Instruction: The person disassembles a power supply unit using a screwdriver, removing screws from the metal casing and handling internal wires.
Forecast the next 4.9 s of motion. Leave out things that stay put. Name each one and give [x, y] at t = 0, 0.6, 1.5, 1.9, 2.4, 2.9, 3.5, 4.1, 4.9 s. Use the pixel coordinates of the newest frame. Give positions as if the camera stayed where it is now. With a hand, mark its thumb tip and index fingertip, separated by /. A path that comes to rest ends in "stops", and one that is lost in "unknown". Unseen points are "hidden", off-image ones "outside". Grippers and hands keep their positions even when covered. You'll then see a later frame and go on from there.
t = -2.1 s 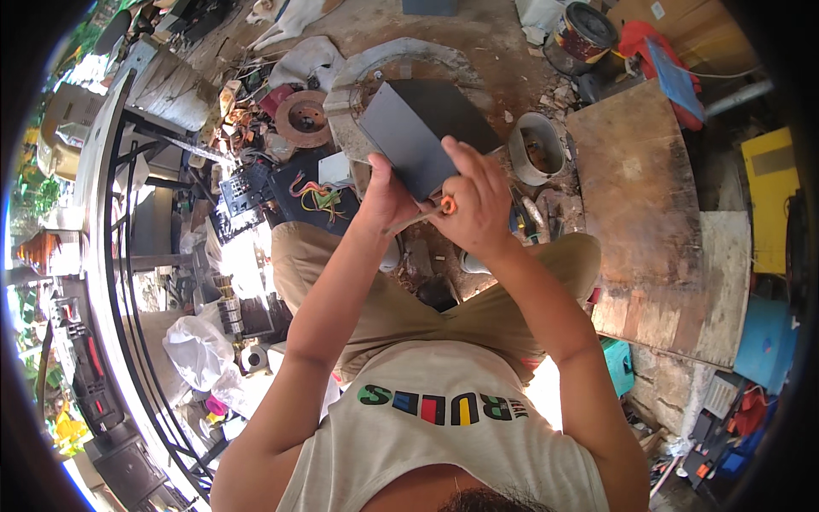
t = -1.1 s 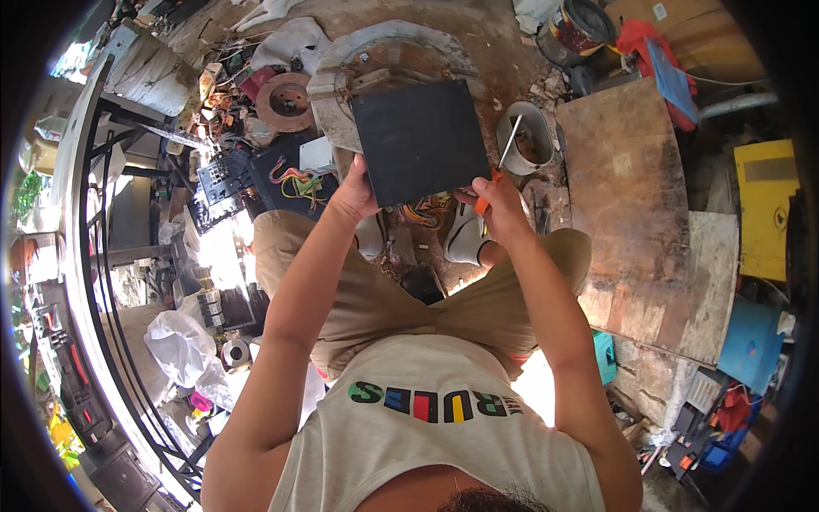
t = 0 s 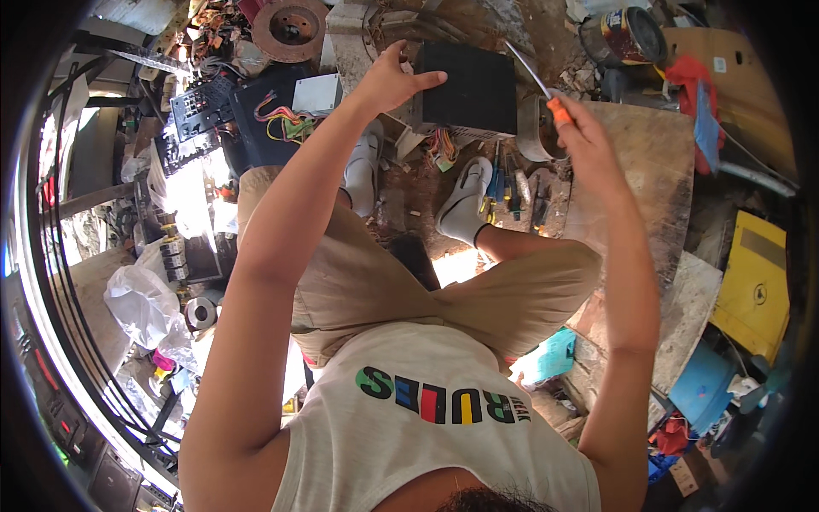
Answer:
black power supply unit with wires: [466, 87] [477, 108] [483, 105] [473, 106] [474, 107] [475, 107] stops
orange-handled screwdriver: [552, 101] [474, 49] [440, 47] [442, 32] [449, 39] [452, 45] [447, 49] [450, 52] [444, 42]
left hand: [441, 83]/[398, 44] [467, 104]/[414, 69] [476, 104]/[425, 70] [458, 83]/[430, 62] unknown
right hand: [551, 118]/[548, 101] [489, 48]/[483, 42] [479, 45]/[462, 38] [461, 27]/[454, 13] [456, 34]/[479, 29] [481, 38]/[480, 26] [462, 44]/[447, 29] [490, 44]/[469, 38] [467, 39]/[450, 27]

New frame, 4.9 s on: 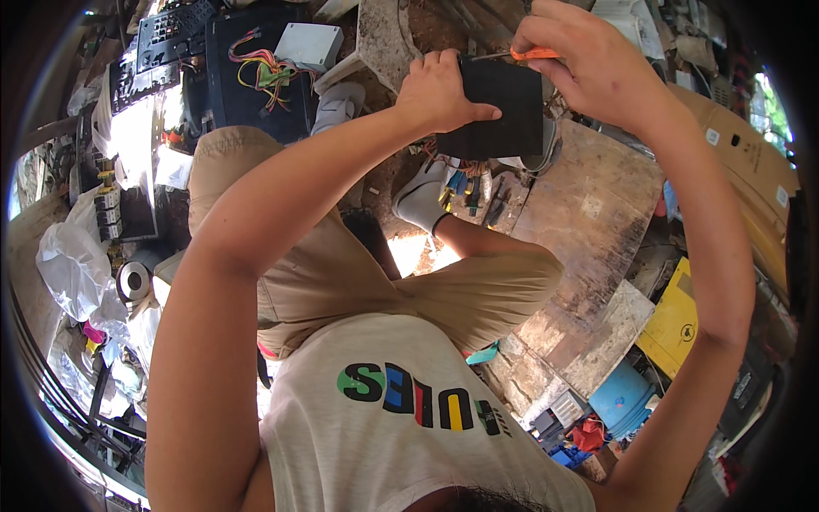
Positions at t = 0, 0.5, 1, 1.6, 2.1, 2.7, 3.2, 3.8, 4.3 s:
black power supply unit with wires: [495, 110] [493, 109] [495, 110] [492, 112] [492, 112] [491, 111] [492, 109] [421, 73] [406, 60]
orange-handled screwdriver: [518, 54] [518, 51] [526, 58] [529, 50] [526, 51] [524, 49] [641, 203] [444, 219] [443, 210]
left hand: [491, 116]/[445, 58] [490, 116]/[444, 58] [490, 115]/[445, 57] [477, 79]/[461, 51] unknown
right hand: [543, 63]/[533, 43] [535, 54]/[539, 39] [543, 67]/[548, 46] [544, 54]/[541, 31] [550, 64]/[534, 25] [562, 61]/[542, 34] [635, 228]/[637, 219] [442, 226]/[445, 226] [432, 212]/[439, 210]

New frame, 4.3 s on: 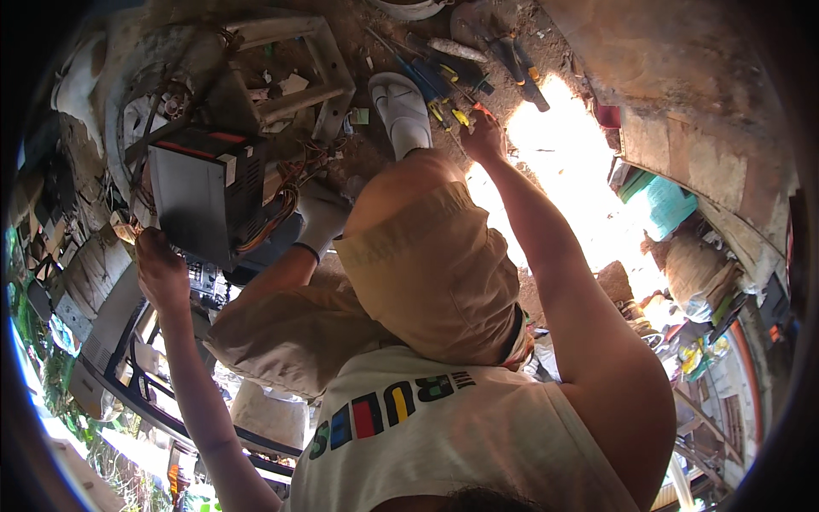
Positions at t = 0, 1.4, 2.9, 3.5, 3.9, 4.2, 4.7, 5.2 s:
black power supply unit with wires: [207, 195] [223, 175] [211, 167] [210, 171] [209, 177] [210, 171] [211, 174] [211, 166]
yellow and black screwdriver: [453, 110] hidden [107, 285] [120, 321] [108, 304] [109, 307] [110, 310] [171, 347]
left hand: [159, 234]/[158, 232] [191, 224]/[174, 214] [233, 179]/[179, 181] [230, 181]/[178, 183] [177, 190]/[162, 181] [183, 189]/[171, 176] [160, 189]/[162, 183] [231, 180]/[165, 165]
right hand: [464, 127]/[474, 112] [479, 99]/[484, 65] [108, 247]/[65, 253] [103, 297]/[91, 288] [100, 279]/[83, 267] [103, 279]/[86, 269] [91, 272]/[78, 266] [167, 301]/[149, 290]

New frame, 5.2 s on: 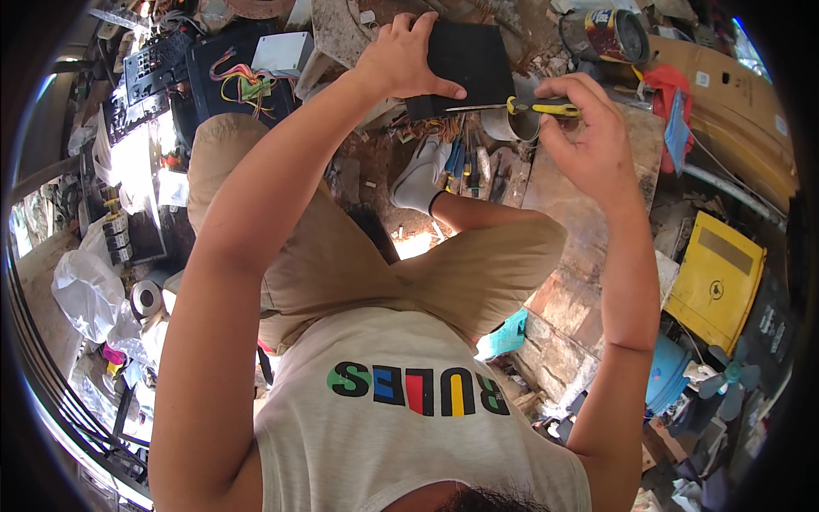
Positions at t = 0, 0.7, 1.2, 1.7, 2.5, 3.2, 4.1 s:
black power supply unit with wires: [461, 69] [458, 70] [466, 70] [461, 68] [466, 82] [433, 49] [460, 54]
yellow and black screwdriver: [518, 106] [501, 113] [497, 118] [495, 120] [488, 123] [475, 66] [503, 86]
left hand: [459, 90]/[429, 11] [462, 89]/[428, 13] [465, 87]/[431, 12] [465, 84]/[428, 6] [437, 127]/[441, 34] [410, 94]/[412, 4] [446, 101]/[431, 14]
right hand: [551, 117]/[544, 91] [521, 120]/[525, 112] [504, 115]/[523, 138] [519, 138]/[523, 127] [493, 116]/[502, 88] [478, 68]/[490, 42] [507, 94]/[512, 65]

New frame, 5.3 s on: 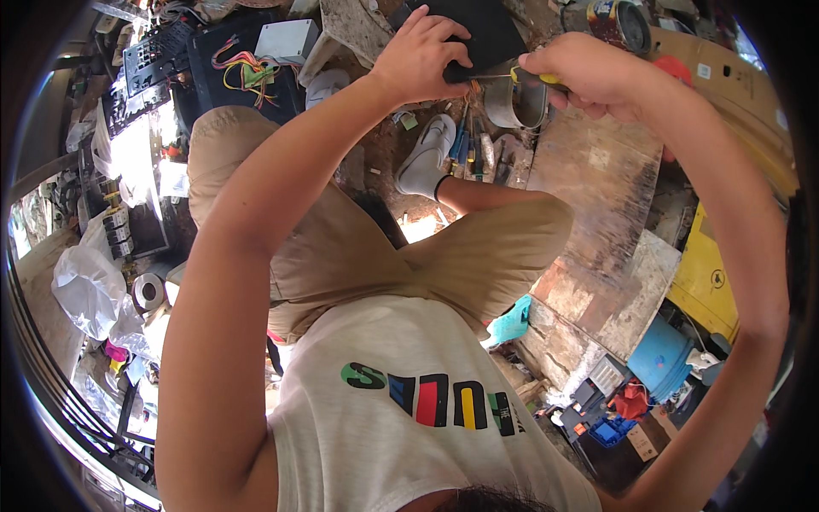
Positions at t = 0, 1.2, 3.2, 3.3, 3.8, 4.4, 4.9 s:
black power supply unit with wires: [471, 33] [484, 39] [455, 38] [443, 27] [437, 20] [455, 35] [477, 33]
yellow and black screwdriver: [520, 76] [524, 74] hidden hidden hidden hidden [554, 95]
left hand: [459, 85]/[463, 63] [462, 86]/[463, 70] [417, 70]/[427, 59] [407, 63]/[415, 48] [411, 70]/[408, 44] [424, 72]/[424, 54] [442, 95]/outside
right hand: [527, 76]/[541, 85] [522, 75]/[543, 57] [448, 198]/[453, 197] [452, 192]/[459, 191] [428, 185]/[440, 181] [508, 225]/[503, 219] [573, 111]/[574, 94]

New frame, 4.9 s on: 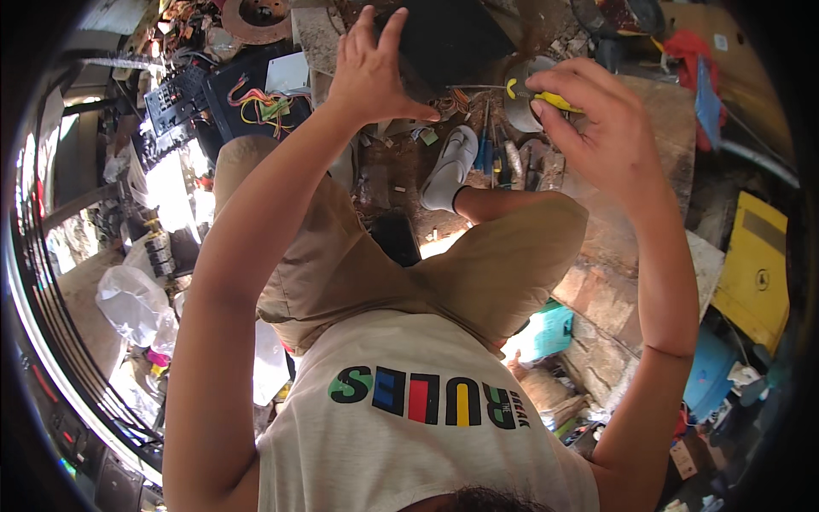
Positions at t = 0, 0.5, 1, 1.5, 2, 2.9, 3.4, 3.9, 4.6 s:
yellow and black screwdriver: [518, 90] [494, 82] [469, 74] [464, 73] [464, 75] [468, 57] [478, 69] [474, 68] [483, 71]
left hand: [429, 109]/[392, 5] [432, 94]/[390, 5] [436, 95]/[393, 5] [436, 98]/[392, 5] [438, 99]/[391, 5] [463, 84]/[464, 77] [464, 88]/[459, 81] [451, 102]/[462, 65] [439, 89]/[454, 70]
right hand: [545, 103]/[540, 84] [518, 92]/[511, 71] [475, 66]/[485, 54] [479, 76]/[473, 40] [486, 79]/[467, 51] [502, 62]/[484, 28] [498, 66]/[495, 38] [497, 74]/[483, 30] [516, 80]/[479, 43]

